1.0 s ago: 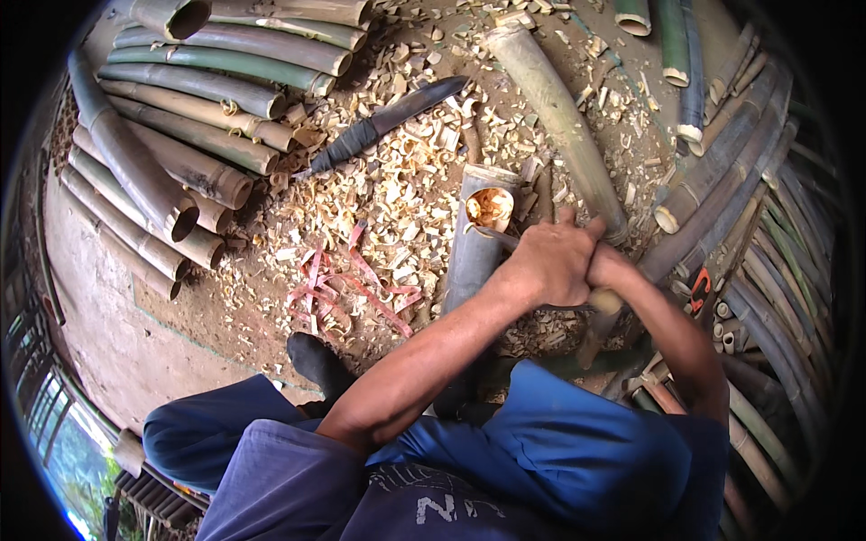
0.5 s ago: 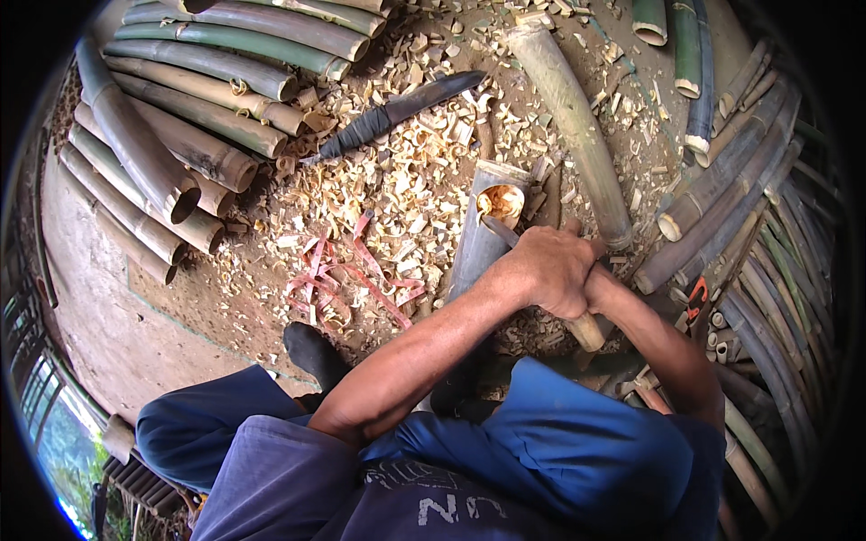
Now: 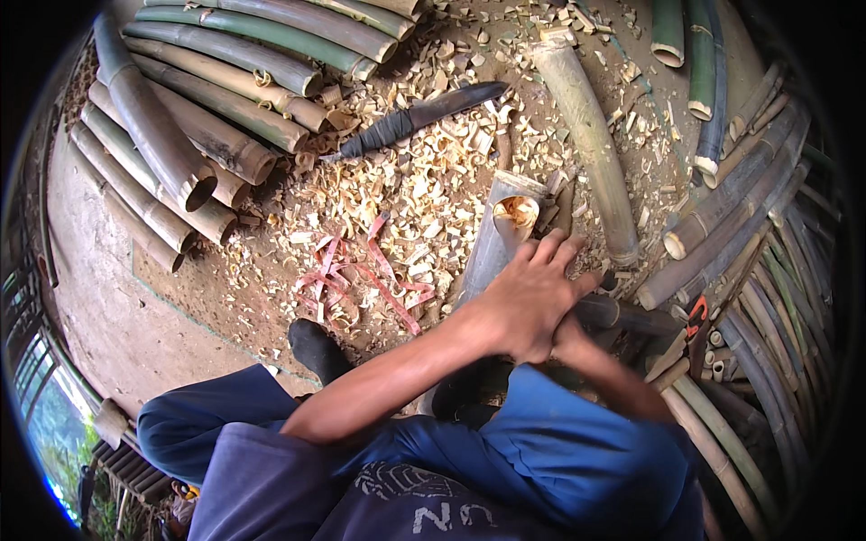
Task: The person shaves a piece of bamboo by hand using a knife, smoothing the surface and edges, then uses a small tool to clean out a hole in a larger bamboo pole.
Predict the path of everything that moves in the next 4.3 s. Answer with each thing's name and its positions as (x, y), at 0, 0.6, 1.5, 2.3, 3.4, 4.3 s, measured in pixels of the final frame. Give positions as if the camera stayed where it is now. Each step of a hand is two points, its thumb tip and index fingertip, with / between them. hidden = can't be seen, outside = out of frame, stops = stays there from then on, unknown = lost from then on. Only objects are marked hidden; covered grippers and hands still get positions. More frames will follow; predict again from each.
short carving knife with black-wrapped wooden handle: (544, 287) (460, 210) (657, 186) (656, 211) stops
left hand: (543, 328)/(598, 261) (413, 195)/(417, 186) (543, 297)/(549, 228) (505, 158)/(500, 151) (462, 160)/(478, 130) (465, 166)/(477, 131)
right hand: (512, 299)/(520, 255) (500, 219)/(463, 217) (652, 197)/(656, 204) (451, 347)/(445, 348) (618, 398)/(617, 399) (603, 393)/(607, 392)

